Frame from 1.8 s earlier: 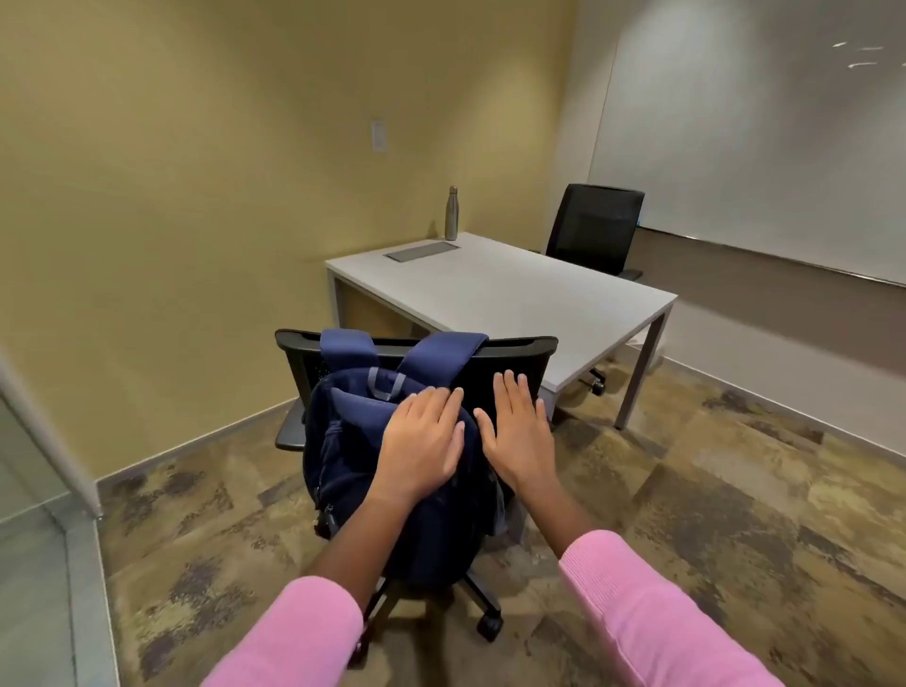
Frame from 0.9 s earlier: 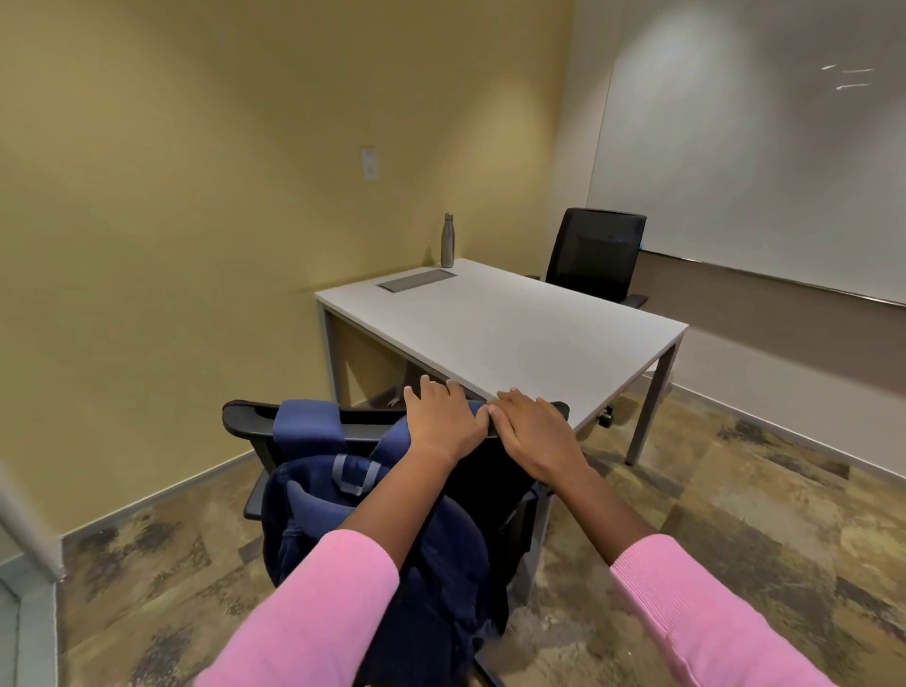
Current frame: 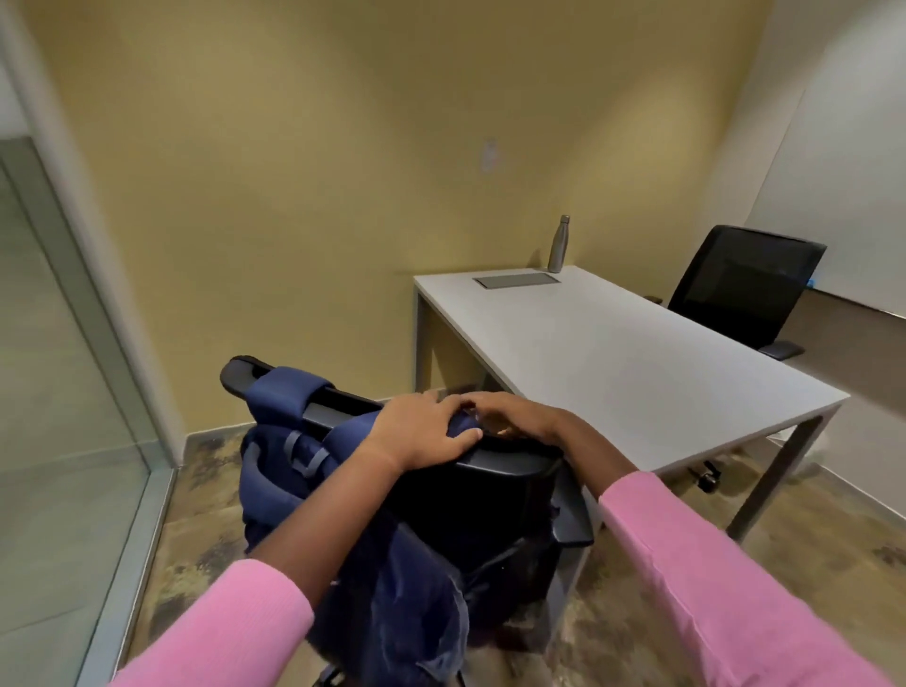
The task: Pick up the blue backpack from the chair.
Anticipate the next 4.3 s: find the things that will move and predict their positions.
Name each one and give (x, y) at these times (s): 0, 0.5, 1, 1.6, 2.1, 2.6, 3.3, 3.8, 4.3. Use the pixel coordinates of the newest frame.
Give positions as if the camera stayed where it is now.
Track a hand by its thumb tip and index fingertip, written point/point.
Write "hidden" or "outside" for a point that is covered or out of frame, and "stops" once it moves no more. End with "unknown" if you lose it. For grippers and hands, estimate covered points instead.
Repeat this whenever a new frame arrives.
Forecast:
blue backpack: (368, 559) (362, 554) (370, 555) (372, 553) (364, 561) (354, 568) (325, 579) (282, 597) (310, 589)
left hand: (477, 429)/(465, 394) (471, 435)/(456, 378) (491, 471)/(474, 398) (493, 468)/(469, 400) (492, 472)/(476, 400) (412, 490)/(419, 413) (270, 560)/(322, 473) (211, 587)/(243, 547) (238, 605)/(267, 568)
right hand: (468, 420)/(445, 416) (476, 388)/(473, 408) (508, 388)/(513, 410) (557, 403)/(549, 430) (558, 422)/(547, 419) (410, 491)/(436, 405) (410, 519)/(423, 470) (422, 552)/(428, 497) (271, 609)/(375, 519)

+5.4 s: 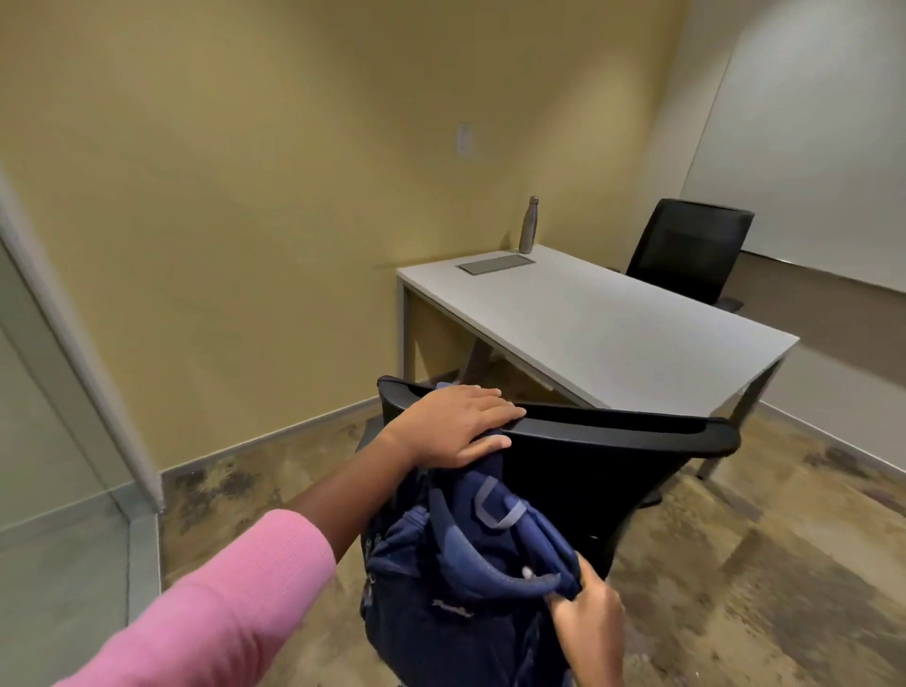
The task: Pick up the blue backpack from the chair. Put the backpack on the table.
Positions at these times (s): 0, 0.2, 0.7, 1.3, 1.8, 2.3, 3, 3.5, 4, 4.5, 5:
blue backpack: (464, 588) (446, 585) (384, 552) (313, 511) (284, 465) (217, 414) (217, 327) (230, 290) (277, 232) (345, 206) (402, 186)
left hand: (508, 434)/(524, 401) (479, 426)/(494, 398) (325, 398)/(343, 378) (291, 489)/(239, 435) (211, 426)/(214, 399) (106, 327)/(120, 309) (131, 258)/(135, 248) (140, 245)/(129, 250) (225, 207)/(222, 202) (314, 186)/(309, 183) (380, 171)/(373, 166)
right hand: (521, 580)/(546, 552) (508, 572)/(528, 544) (486, 496)/(496, 469) (411, 422)/(408, 411) (398, 372)/(392, 375) (359, 325)/(368, 291) (292, 321)/(333, 312) (279, 254)/(314, 246) (317, 211)/(342, 206) (388, 193)/(404, 187) (444, 172)/(457, 168)

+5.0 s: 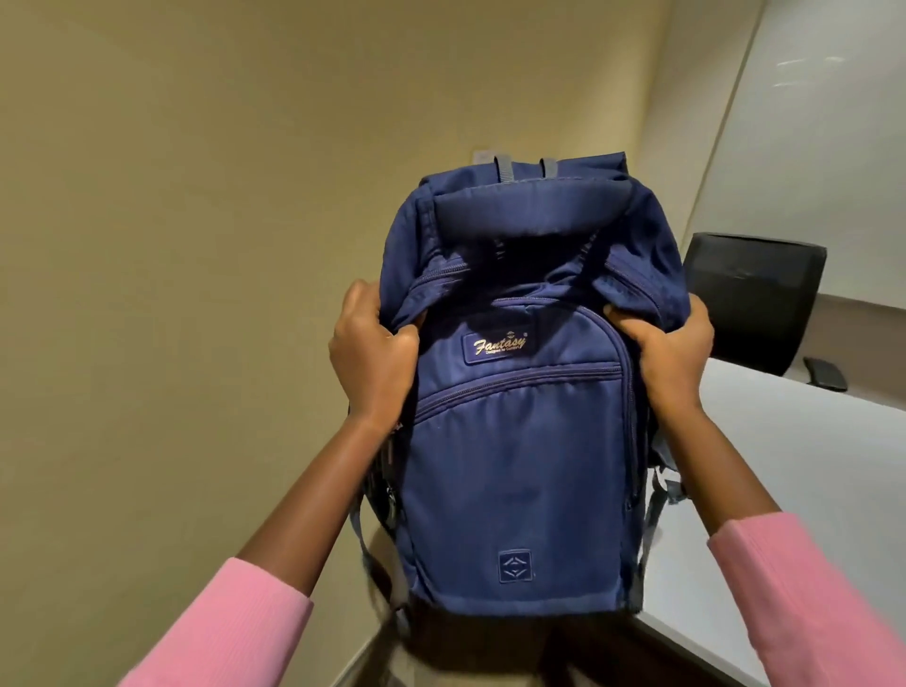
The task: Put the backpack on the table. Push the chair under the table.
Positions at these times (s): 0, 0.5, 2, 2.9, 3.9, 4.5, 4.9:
blue backpack: (524, 390) (517, 321) (453, 340) (442, 339) (451, 337) stops
left hand: (401, 322)/(385, 320) (448, 281)/(440, 275) (516, 460)/(492, 412) (501, 444)/(479, 399) (514, 559)/(505, 510) outside/(471, 653) outside
right hand: (616, 307)/(648, 290) (567, 260)/(592, 247) (506, 392)/(526, 369) (495, 394)/(511, 377) (530, 551)/(569, 554) outside outside

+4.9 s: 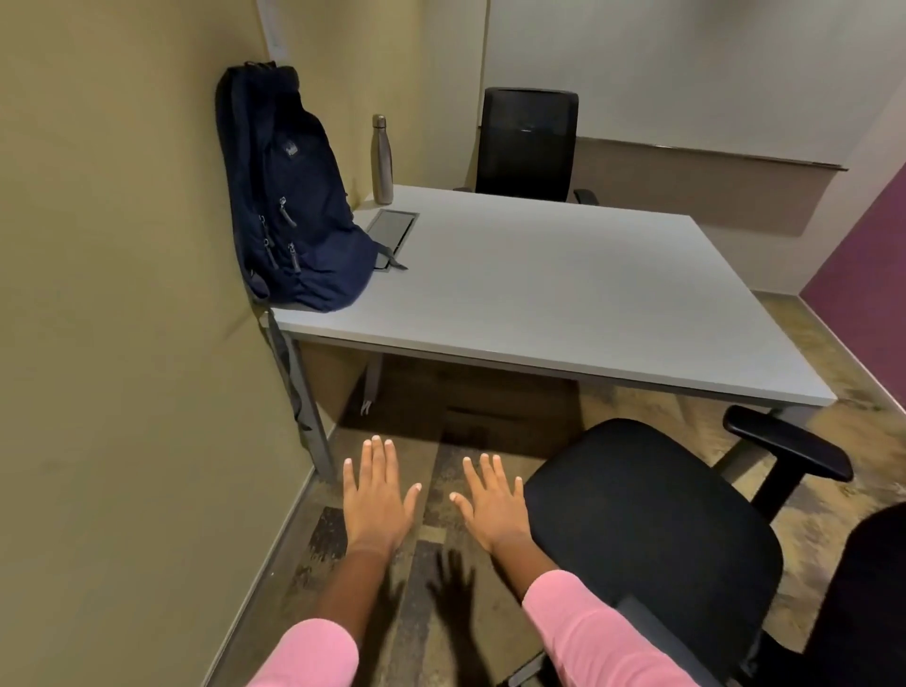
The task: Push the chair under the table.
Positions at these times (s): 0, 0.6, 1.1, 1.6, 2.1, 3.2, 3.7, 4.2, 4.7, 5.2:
black office chair: (665, 545) (665, 545) (665, 545) (665, 545) (665, 545) outside outside outside outside outside
left hand: (418, 477)/(385, 434) (527, 650)/(476, 585) (664, 674)/(601, 624) outside outside outside outside outside outside outside/(891, 425)
right hand: (454, 491)/(468, 455) (546, 659)/(551, 590) outside/(653, 610) outside/(776, 604) outside outside outside outside outside outside

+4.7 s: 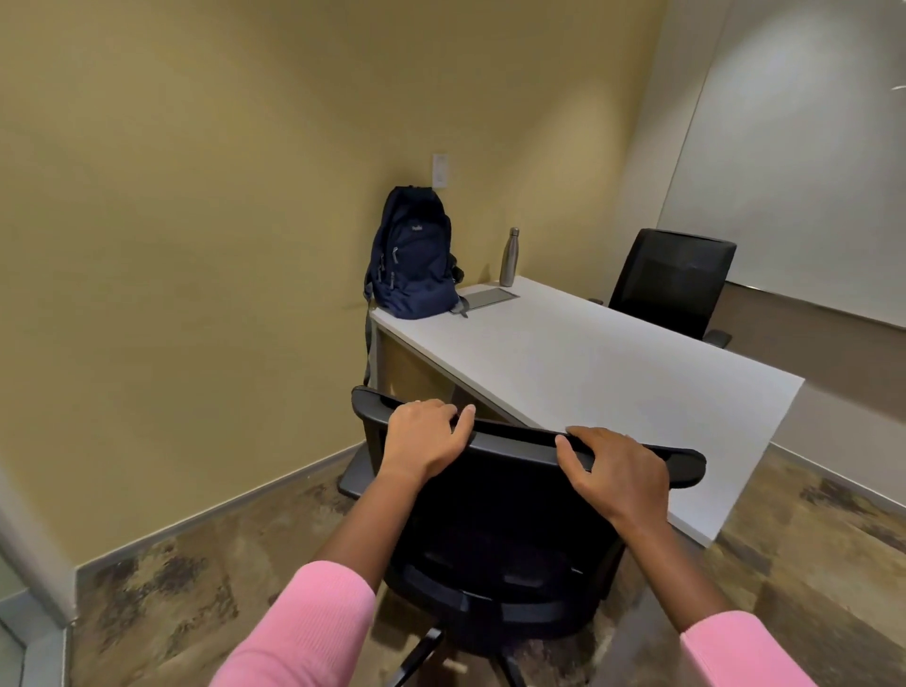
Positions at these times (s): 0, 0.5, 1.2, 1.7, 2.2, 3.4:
black office chair: (495, 545) (502, 502) (489, 481) (465, 464) (454, 456) (479, 418)
left hand: (470, 401)/(454, 422) (476, 365)/(461, 379) (452, 333)/(451, 340) (410, 309)/(415, 316) (399, 301)/(402, 309) (433, 282)/(434, 291)
right hand: (559, 437)/(566, 431) (554, 391)/(559, 385) (550, 365)/(552, 363) (478, 349)/(493, 352) (445, 345)/(465, 354) (488, 313)/(497, 323)

